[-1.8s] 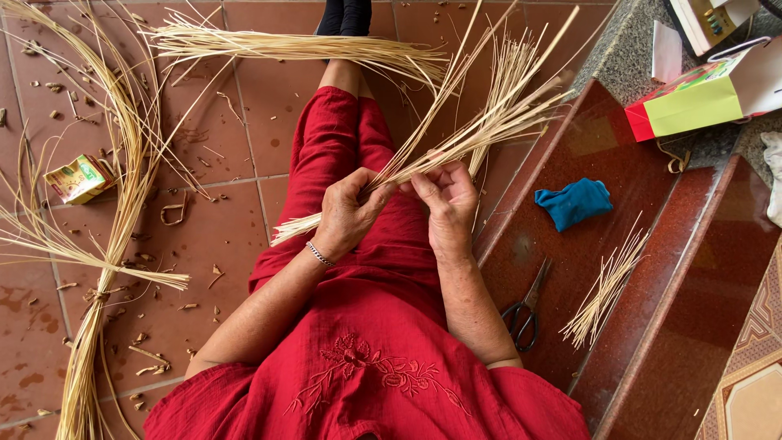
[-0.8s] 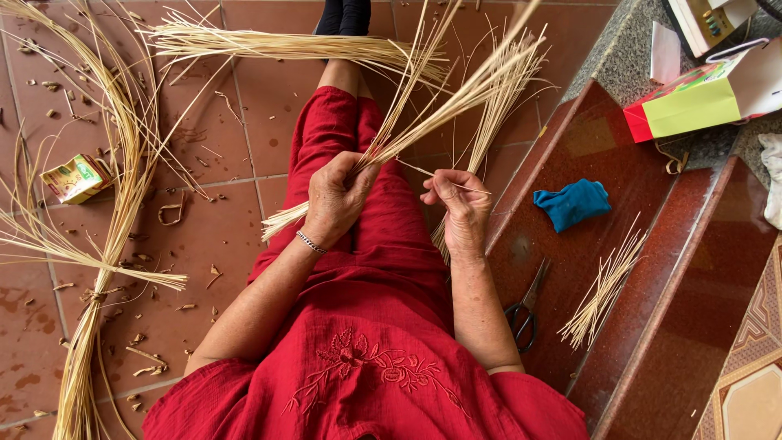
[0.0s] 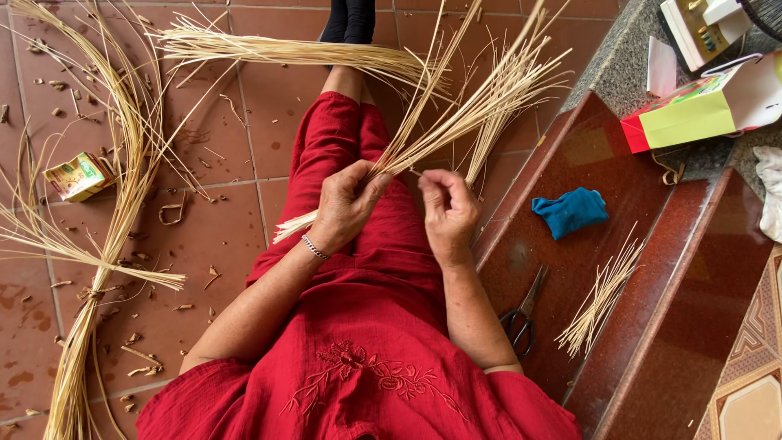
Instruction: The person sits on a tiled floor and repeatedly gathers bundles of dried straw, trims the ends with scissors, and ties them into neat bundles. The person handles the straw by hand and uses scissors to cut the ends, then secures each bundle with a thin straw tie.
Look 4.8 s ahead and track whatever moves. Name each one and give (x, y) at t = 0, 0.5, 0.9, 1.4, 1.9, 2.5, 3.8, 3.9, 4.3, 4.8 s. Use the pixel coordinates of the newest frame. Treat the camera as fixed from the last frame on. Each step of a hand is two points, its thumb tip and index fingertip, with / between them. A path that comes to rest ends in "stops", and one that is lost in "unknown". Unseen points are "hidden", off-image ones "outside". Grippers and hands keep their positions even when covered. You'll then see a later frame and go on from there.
bundle of dried straw: (413, 153) (413, 154) (408, 154) (406, 147) (403, 146) (412, 190) (407, 183) (406, 188) (411, 206) (398, 201)
left hand: (387, 176)/(385, 175) (387, 180)/(384, 179) (380, 177)/(379, 175) (381, 170)/(383, 167) (369, 154)/(376, 163) (381, 190)/(380, 182) (388, 188)/(378, 181) (388, 191)/(381, 185) (392, 207)/(391, 204) (385, 208)/(383, 209)
right hand: (423, 180)/(427, 177) (441, 175)/(436, 172) (429, 191)/(424, 190) (393, 223)/(384, 224) (473, 203)/(471, 202) (394, 198)/(392, 192) (401, 204)/(404, 199) (401, 197)/(407, 194) (402, 185)/(407, 188) (391, 192)/(392, 185)

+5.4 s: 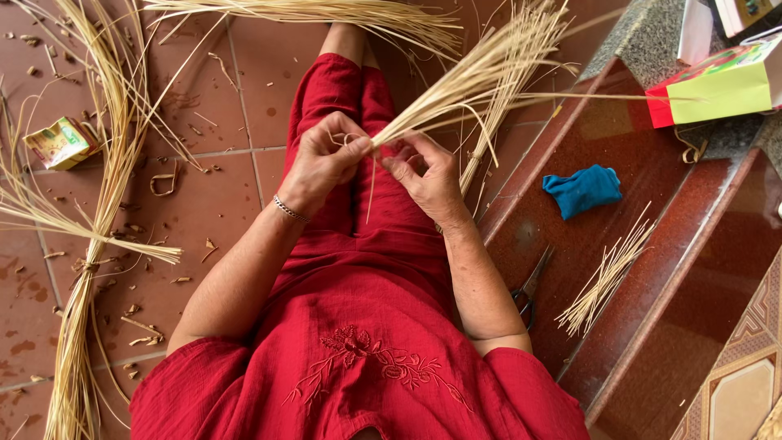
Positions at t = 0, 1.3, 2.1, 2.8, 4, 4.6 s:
bundle of dried straw: (397, 128) (405, 127) (443, 133) (469, 120) (462, 83) (404, 112)
left hand: (362, 143)/(359, 146) (373, 142)/(374, 144) (416, 153)/(410, 152) (439, 142)/(430, 142) (439, 124)/(428, 107) (377, 176)/(373, 177)
right hand: (383, 159)/(387, 133) (415, 154)/(403, 145) (403, 155)/(417, 159) (438, 145)/(441, 126) (442, 105)/(444, 91) (388, 136)/(385, 121)

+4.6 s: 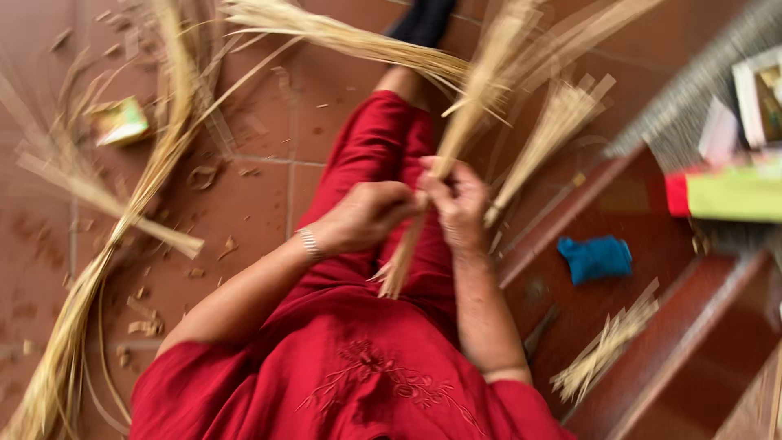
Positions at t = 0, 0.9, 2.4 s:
bundle of dried straw: (447, 156) (376, 131) (393, 142)
left hand: (410, 210)/(406, 210) (352, 165)/(343, 164) (376, 203)/(376, 198)
right hand: (428, 175)/(427, 161) (363, 169)/(368, 159) (379, 173)/(384, 153)

